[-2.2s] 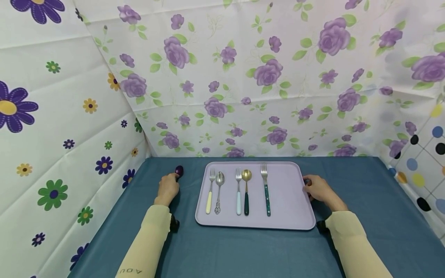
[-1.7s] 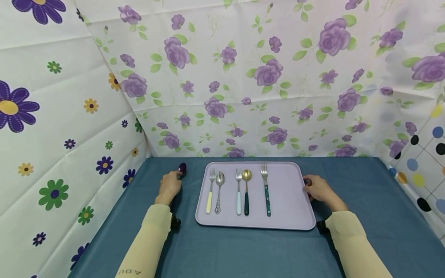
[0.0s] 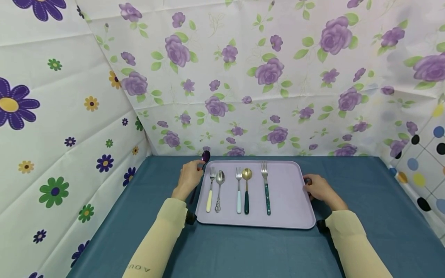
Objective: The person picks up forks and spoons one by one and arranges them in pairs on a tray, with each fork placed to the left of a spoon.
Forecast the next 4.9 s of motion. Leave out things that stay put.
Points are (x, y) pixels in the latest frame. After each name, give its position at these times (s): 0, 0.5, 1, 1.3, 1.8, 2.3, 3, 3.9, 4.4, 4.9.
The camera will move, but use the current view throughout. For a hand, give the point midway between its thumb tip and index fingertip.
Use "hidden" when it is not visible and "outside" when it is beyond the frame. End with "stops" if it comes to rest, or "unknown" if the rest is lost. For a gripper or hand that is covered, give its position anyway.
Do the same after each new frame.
dark purple spoon: (200, 173) (204, 174) (211, 175) (213, 176) (217, 175) (222, 175) (231, 174) (249, 178) (256, 179) (266, 181)
left hand: (202, 165) (206, 165) (213, 164) (215, 164) (219, 164) (223, 164) (232, 164) (250, 167) (256, 169) (264, 170)

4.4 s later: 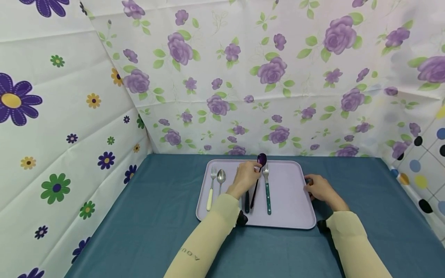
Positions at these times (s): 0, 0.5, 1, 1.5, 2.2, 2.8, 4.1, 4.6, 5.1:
dark purple spoon: (257, 178) (267, 181) (272, 183) (276, 186) stops
left hand: (257, 168) (265, 170) (270, 172) (273, 176) (272, 179) (272, 178) (271, 176) (273, 173) (259, 166)

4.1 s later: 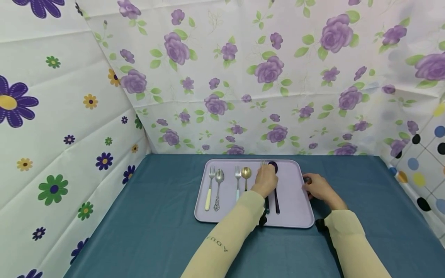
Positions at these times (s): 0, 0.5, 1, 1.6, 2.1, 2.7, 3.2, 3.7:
left hand: (269, 175) (271, 173) (258, 165) (244, 159) (243, 156) (239, 148) unknown
right hand: (299, 180) (299, 180) (284, 168) (258, 159) (257, 157) (255, 149) (253, 148) unknown

